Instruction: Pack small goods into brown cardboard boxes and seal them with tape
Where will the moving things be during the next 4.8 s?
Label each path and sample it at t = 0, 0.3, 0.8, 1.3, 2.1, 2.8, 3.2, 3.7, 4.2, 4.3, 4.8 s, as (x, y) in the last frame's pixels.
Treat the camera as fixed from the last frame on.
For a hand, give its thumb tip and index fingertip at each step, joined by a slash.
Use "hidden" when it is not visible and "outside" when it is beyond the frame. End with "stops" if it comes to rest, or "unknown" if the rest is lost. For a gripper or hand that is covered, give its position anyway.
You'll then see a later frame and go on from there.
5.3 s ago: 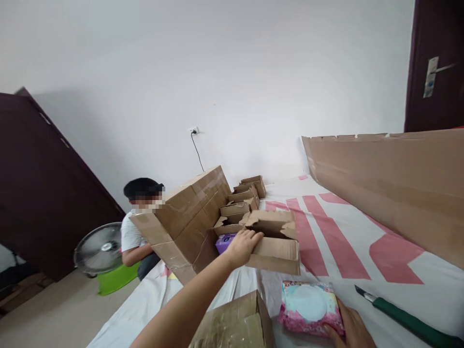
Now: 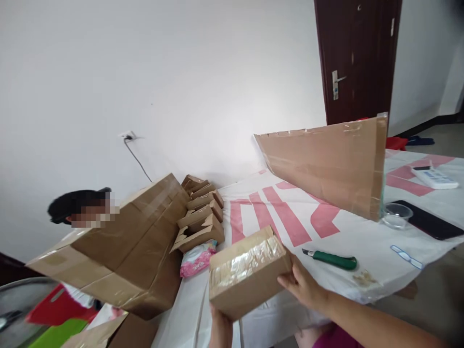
small taped cardboard box: (249, 273) (260, 261) (258, 257) (255, 260) (258, 257) (256, 258) (251, 260) stops
green utility knife: (332, 259) (332, 259) (326, 247) (259, 244) (286, 231) (307, 247) (283, 259) stops
left hand: (213, 288)/(226, 272) (234, 282)/(240, 275) (239, 279)/(237, 268) (240, 279)/(239, 267) (240, 280)/(239, 269) (238, 279)/(227, 265) (232, 268)/(235, 256) (232, 273)/(237, 263) (234, 276)/(238, 267) (233, 275)/(237, 265) (232, 272)/(237, 261)
right hand: (280, 275)/(281, 245) (292, 269)/(287, 253) (321, 248)/(314, 242) (252, 245)/(239, 247) (292, 226)/(278, 233) (304, 240)/(301, 238) (266, 247)/(263, 251) (258, 252)/(261, 257) (258, 258)/(261, 267) (256, 262)/(260, 270) (254, 252)/(255, 257)

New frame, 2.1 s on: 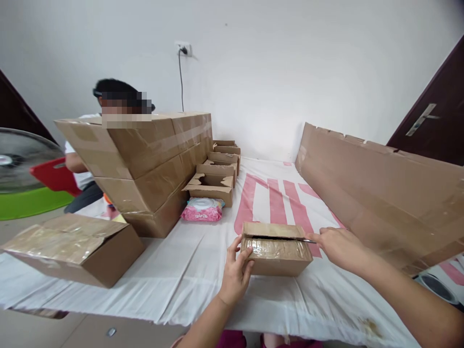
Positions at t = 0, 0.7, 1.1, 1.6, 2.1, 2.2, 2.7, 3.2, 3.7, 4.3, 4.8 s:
green utility knife: (315, 241) (325, 265) (336, 277) stops
left hand: (247, 259)/(252, 249) (247, 256)/(241, 238) (248, 245)/(252, 233) (247, 249)/(252, 241) (248, 254)/(251, 246) (247, 252)/(251, 243) (247, 248)/(251, 239) (248, 246)/(250, 234) (247, 247)/(249, 234) unknown
right hand: (332, 241)/(306, 238) (321, 257)/(316, 251) (295, 247)/(287, 247) (279, 244)/(280, 251) (278, 251)/(280, 261) (276, 253)/(278, 263) (280, 244)/(276, 248) (277, 242)/(278, 245) (277, 244)/(270, 246) (278, 250)/(273, 254) (280, 265)/(273, 266)

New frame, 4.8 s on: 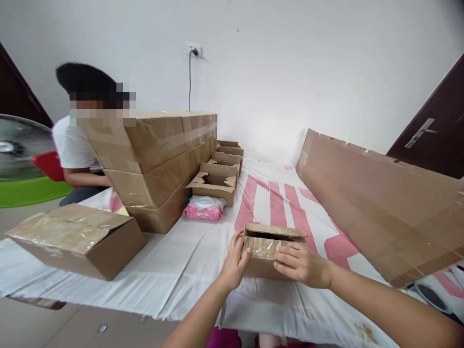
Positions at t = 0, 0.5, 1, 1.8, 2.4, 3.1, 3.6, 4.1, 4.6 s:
small taped cardboard box: (273, 250) (272, 251) (272, 250) (273, 251) (273, 254) (278, 254) (283, 259) (285, 266) (284, 264)
green utility knife: (336, 281) (336, 281) (336, 281) (336, 281) (336, 281) (336, 281) (336, 281) (331, 274) (327, 269)
strip of clear tape: hidden hidden hidden hidden (275, 253) (314, 217) hidden hidden hidden
left hand: (250, 247)/(251, 233) (250, 248)/(251, 234) (249, 248)/(251, 234) (249, 248)/(252, 236) (249, 248)/(251, 235) (251, 248)/(253, 235) (266, 266)/(267, 273) (266, 271)/(263, 253) (265, 269)/(262, 252)
right hand: (282, 265)/(275, 267) (278, 256)/(274, 258) (278, 266)/(275, 270) (276, 265)/(271, 259) (281, 239)/(281, 245) (321, 214)/(318, 218) (308, 233)/(305, 229) (299, 245)/(295, 247) (323, 265)/(322, 260)

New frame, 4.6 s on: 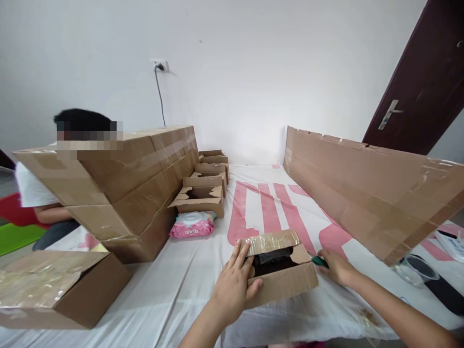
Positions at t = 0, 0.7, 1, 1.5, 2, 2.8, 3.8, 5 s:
green utility knife: (321, 262) (299, 238) (296, 237) (290, 236) (293, 237) (292, 232) (331, 272) (331, 272)
strip of clear tape: (271, 241) (271, 241) (271, 241) (271, 241) (271, 241) (271, 241) (256, 243) (264, 224)
right hand: (318, 259)/(317, 254) (305, 236)/(290, 238) (299, 238)/(285, 238) (295, 240)/(281, 236) (296, 240)/(283, 238) (299, 232)/(289, 228) (271, 242)/(265, 246) (264, 218)/(266, 216)

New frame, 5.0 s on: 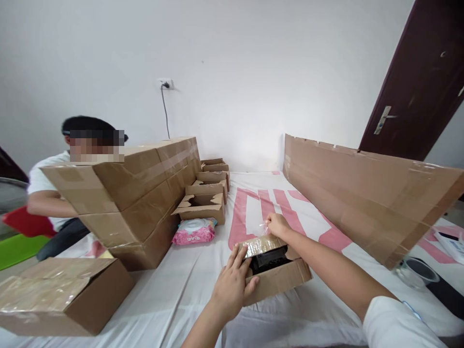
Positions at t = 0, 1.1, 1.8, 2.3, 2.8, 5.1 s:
small taped cardboard box: (273, 268) (264, 269) (265, 267) (265, 264) (269, 266) (202, 249)
small green printed tube: hidden hidden hidden hidden (271, 257) (274, 271)
strip of clear tape: (262, 229) (369, 319) (369, 326) (366, 329) (367, 326) hidden
left hand: (255, 276)/(252, 259) (253, 275)/(252, 261) (253, 276)/(254, 265) (254, 274)/(254, 264) (253, 275)/(246, 248) (264, 281)/(264, 258)
right hand: (263, 224)/(266, 222) (369, 329)/(359, 308) (343, 283)/(341, 286) (366, 318)/(361, 314) (375, 337)/(362, 327) (290, 283)/(282, 257)

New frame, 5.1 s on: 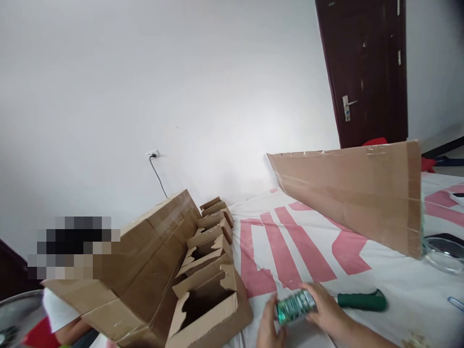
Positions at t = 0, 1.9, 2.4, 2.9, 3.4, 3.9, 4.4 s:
small taped cardboard box: (210, 307) hidden hidden (206, 273) stops
small green printed tube: (296, 306) (280, 268) (281, 268) (282, 268) (260, 299) (253, 327) (213, 317)
right hand: (314, 317)/(297, 286) (291, 270)/(285, 255) (290, 270)/(285, 255) (290, 270)/(285, 255) (273, 309)/(267, 291) (265, 335)/(256, 312) (268, 333)/(258, 316)

